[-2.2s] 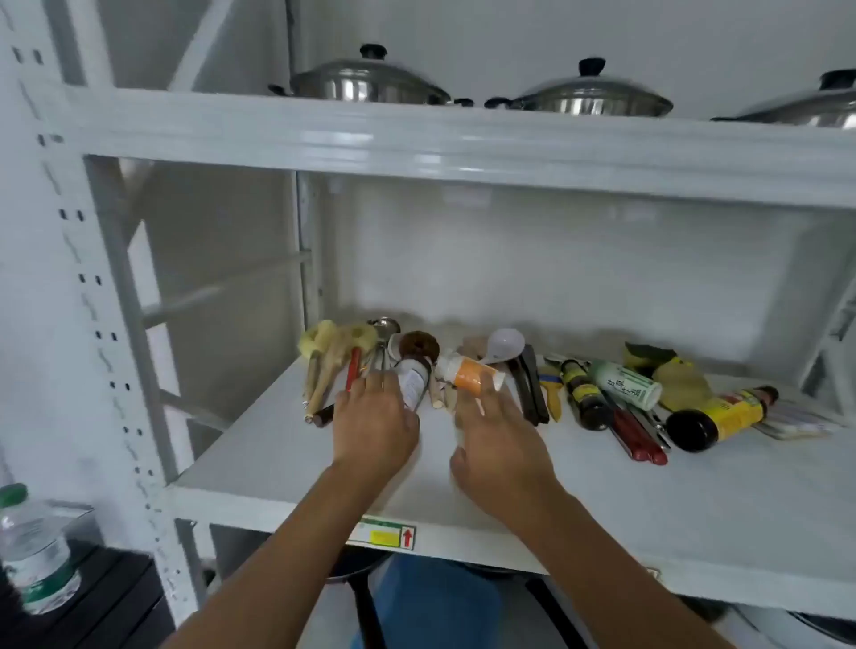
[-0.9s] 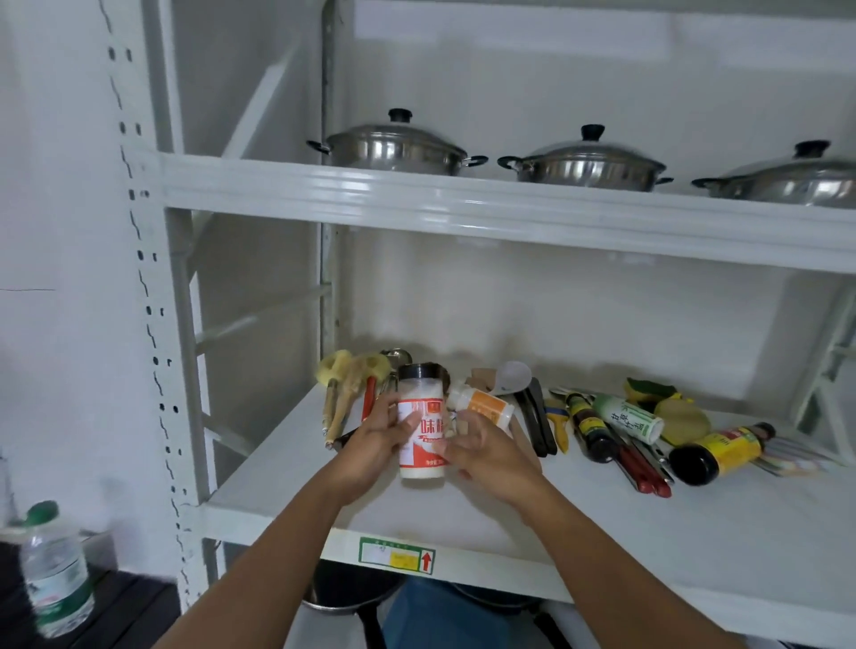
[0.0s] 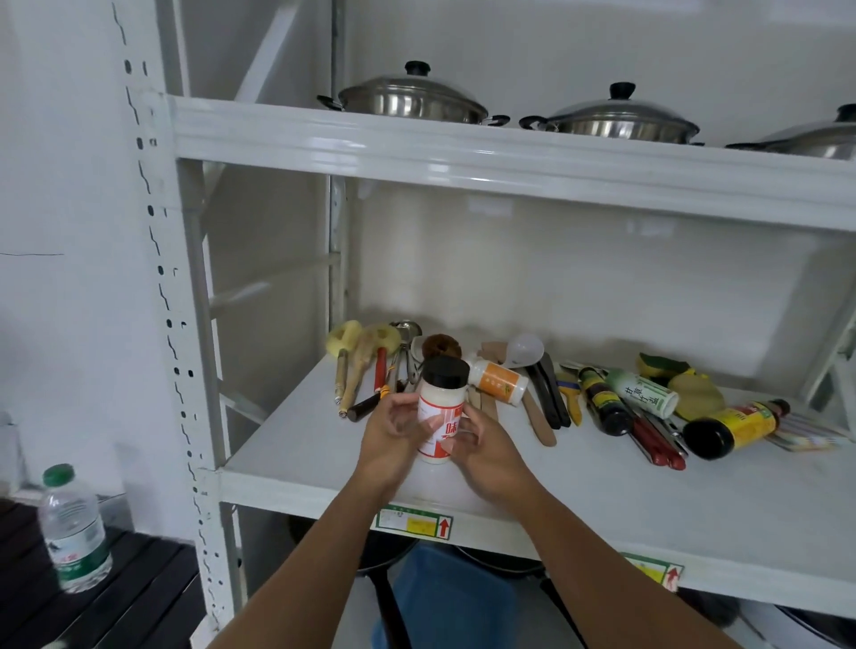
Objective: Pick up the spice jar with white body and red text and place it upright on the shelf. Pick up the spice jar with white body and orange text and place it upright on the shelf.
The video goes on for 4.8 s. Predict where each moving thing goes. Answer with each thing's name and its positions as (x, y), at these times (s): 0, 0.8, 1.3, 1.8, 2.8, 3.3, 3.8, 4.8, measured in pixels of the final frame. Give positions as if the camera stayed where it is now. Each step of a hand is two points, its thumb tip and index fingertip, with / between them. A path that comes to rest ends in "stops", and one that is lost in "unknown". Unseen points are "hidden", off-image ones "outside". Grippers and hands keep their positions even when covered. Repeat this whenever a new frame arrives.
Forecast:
white spice jar with orange label: (496, 380) (496, 380) (496, 380) (496, 380) (496, 380) (491, 379) (491, 375) (510, 424)
left hand: (443, 415)/(422, 396) (451, 447)/(427, 410) (456, 447)/(431, 406) (454, 447)/(434, 404) (459, 451)/(435, 408) (465, 454)/(442, 399) (460, 440)/(434, 391) (463, 441)/(427, 393)
right hand: (442, 438)/(444, 403) (452, 439)/(459, 421) (451, 433)/(461, 419) (455, 431)/(460, 412) (454, 434)/(455, 419) (490, 405)/(488, 404) (485, 390)/(498, 373) (509, 434)/(510, 410)

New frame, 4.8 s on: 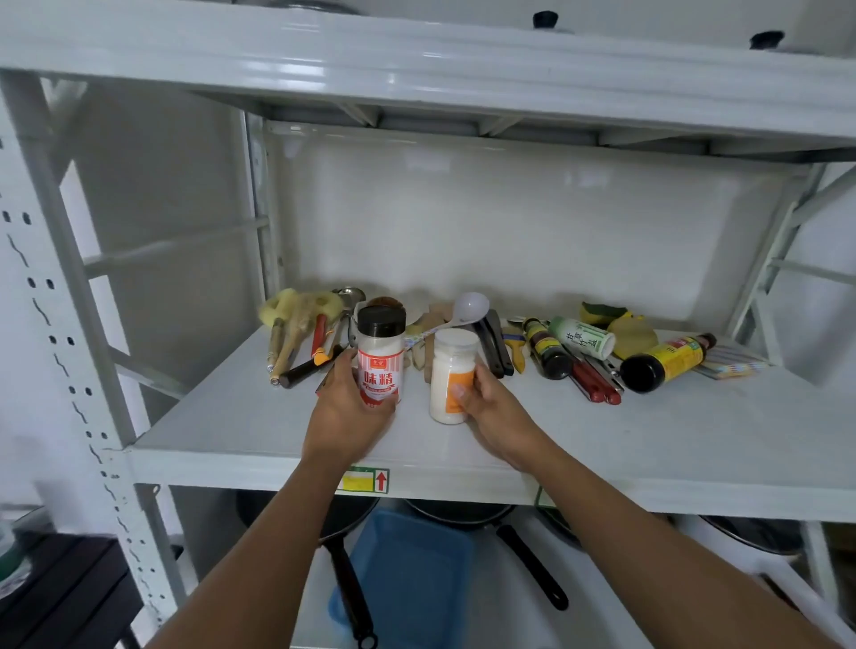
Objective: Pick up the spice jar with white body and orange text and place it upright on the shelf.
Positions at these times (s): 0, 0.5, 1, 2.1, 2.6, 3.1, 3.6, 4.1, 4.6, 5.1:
white spice jar with orange label: (453, 376) (446, 369) (468, 362) (466, 366) (464, 366) (466, 364) (461, 368) stops
left hand: (400, 394)/(361, 349) (379, 372)/(343, 345) (459, 393)/(465, 394) (434, 406)/(424, 363) (439, 408)/(428, 364) (446, 413)/(441, 375) (442, 404)/(435, 373) (443, 410)/(430, 370) (443, 413)/(433, 371) (441, 411)/(436, 374)
right hand: (444, 380)/(448, 360) (423, 398)/(453, 356) (444, 393)/(466, 360) (467, 401)/(469, 358) (460, 402)/(467, 362) (459, 403)/(466, 358) (444, 407)/(460, 362) stops

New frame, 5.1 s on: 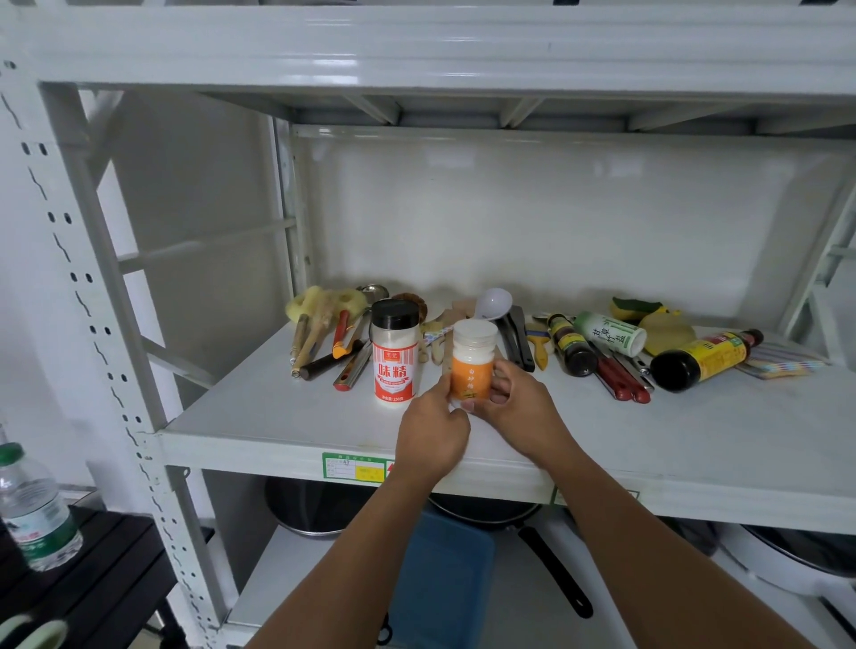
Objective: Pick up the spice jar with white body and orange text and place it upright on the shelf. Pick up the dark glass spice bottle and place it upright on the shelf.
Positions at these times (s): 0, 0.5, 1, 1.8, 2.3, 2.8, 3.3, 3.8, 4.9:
left hand: (455, 405)/(452, 368) (460, 406)/(458, 373) (451, 406)/(455, 373) (448, 406)/(452, 372) (449, 408)/(449, 371) (447, 407)/(449, 371) (440, 411)/(440, 376) (525, 411)/(547, 380) (551, 393)/(560, 383)
right hand: (461, 405)/(479, 359) (460, 405)/(477, 358) (459, 404)/(477, 359) (462, 404)/(479, 364) (462, 404)/(478, 363) (461, 402)/(478, 362) (476, 404)/(494, 365) (600, 397)/(587, 367) (558, 351)/(577, 355)

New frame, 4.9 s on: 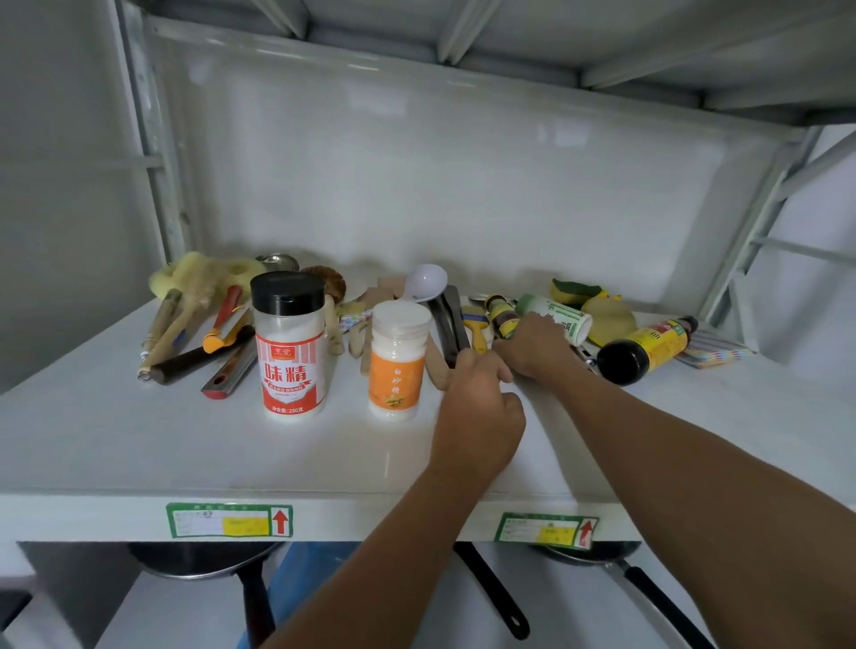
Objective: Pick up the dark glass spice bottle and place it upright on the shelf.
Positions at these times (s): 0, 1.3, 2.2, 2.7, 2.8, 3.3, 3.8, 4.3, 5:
dark glass bottle with yellow cap: (506, 318) (535, 345) (509, 344) (502, 342) stops
left hand: (496, 396)/(506, 383) (488, 424)/(509, 434) (502, 426)/(502, 374) (495, 412)/(508, 363) (498, 411)/(492, 362) (498, 415)/(478, 363) (491, 419)/(498, 368) (498, 419)/(503, 373) (485, 452)/(490, 388)
right hand: (499, 340)/(520, 344) (506, 391)/(531, 350) (498, 408)/(494, 360) (471, 408)/(499, 368) (472, 414)/(494, 364) (473, 420)/(491, 365) (473, 420)/(488, 368) (475, 421)/(483, 374) (466, 423)/(480, 390)

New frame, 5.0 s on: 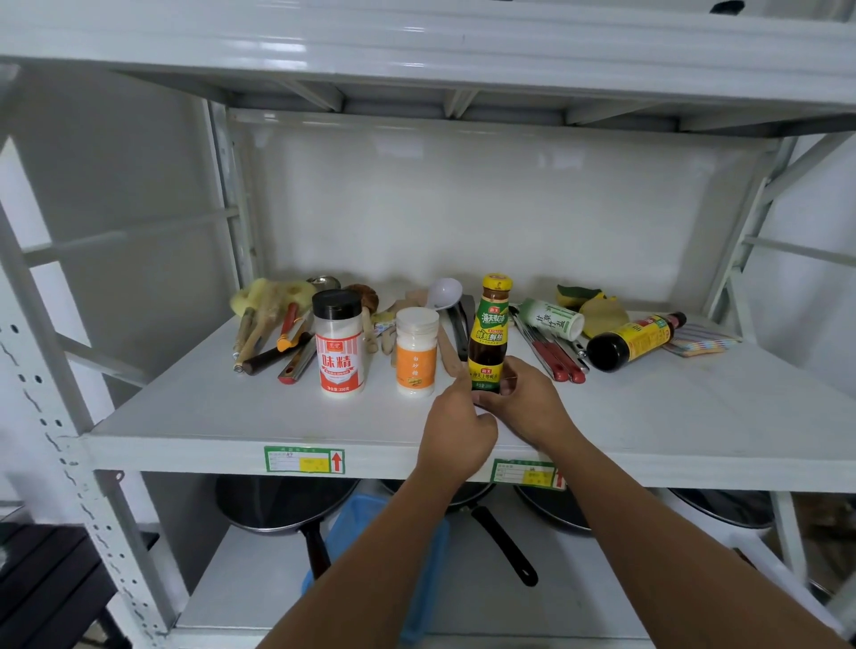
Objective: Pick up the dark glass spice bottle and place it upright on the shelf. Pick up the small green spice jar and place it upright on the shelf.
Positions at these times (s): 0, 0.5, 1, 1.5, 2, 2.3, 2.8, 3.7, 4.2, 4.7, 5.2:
left hand: (480, 414)/(484, 369) (489, 412)/(484, 377) (489, 412)/(487, 376) (491, 404)/(485, 378) (491, 405)/(485, 379) (490, 404)/(484, 382) (491, 406)/(487, 383) (485, 410)/(487, 382) (496, 414)/(487, 367) (573, 385)/(567, 336) (593, 393)/(581, 347)
right hand: (470, 398)/(482, 374) (474, 401)/(485, 371) (476, 399)/(485, 370) (476, 399)/(485, 368) (476, 399)/(485, 369) (475, 398)/(485, 369) (476, 399)/(487, 371) (475, 399)/(487, 370) (538, 421)/(546, 381) (598, 377)/(591, 356) (554, 325)/(560, 306)

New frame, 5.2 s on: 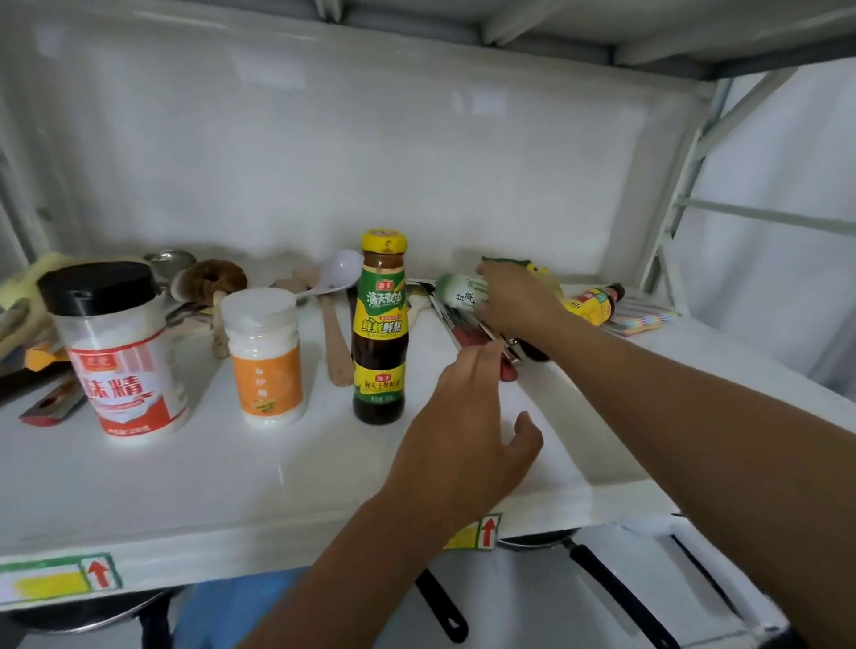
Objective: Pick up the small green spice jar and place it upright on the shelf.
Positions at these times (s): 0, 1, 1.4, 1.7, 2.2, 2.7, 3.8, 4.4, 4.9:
small green spice jar: (463, 292) (493, 349) (480, 362) (479, 358) (490, 356) (493, 361) stops
left hand: (529, 405)/(511, 339) (453, 437)/(469, 417) (454, 451)/(472, 439) (443, 433)/(469, 426) (448, 451)/(477, 434) (456, 450)/(499, 430) (463, 462)/(504, 434) (454, 453)/(503, 434) (450, 446)/(499, 433)
right hand: (477, 306)/(483, 281) (483, 376)/(504, 322) (481, 404)/(475, 347) (454, 415)/(467, 358) (474, 419)/(479, 355) (501, 405)/(495, 343) (503, 399)/(507, 349) (487, 395)/(502, 350) (482, 406)/(501, 344)

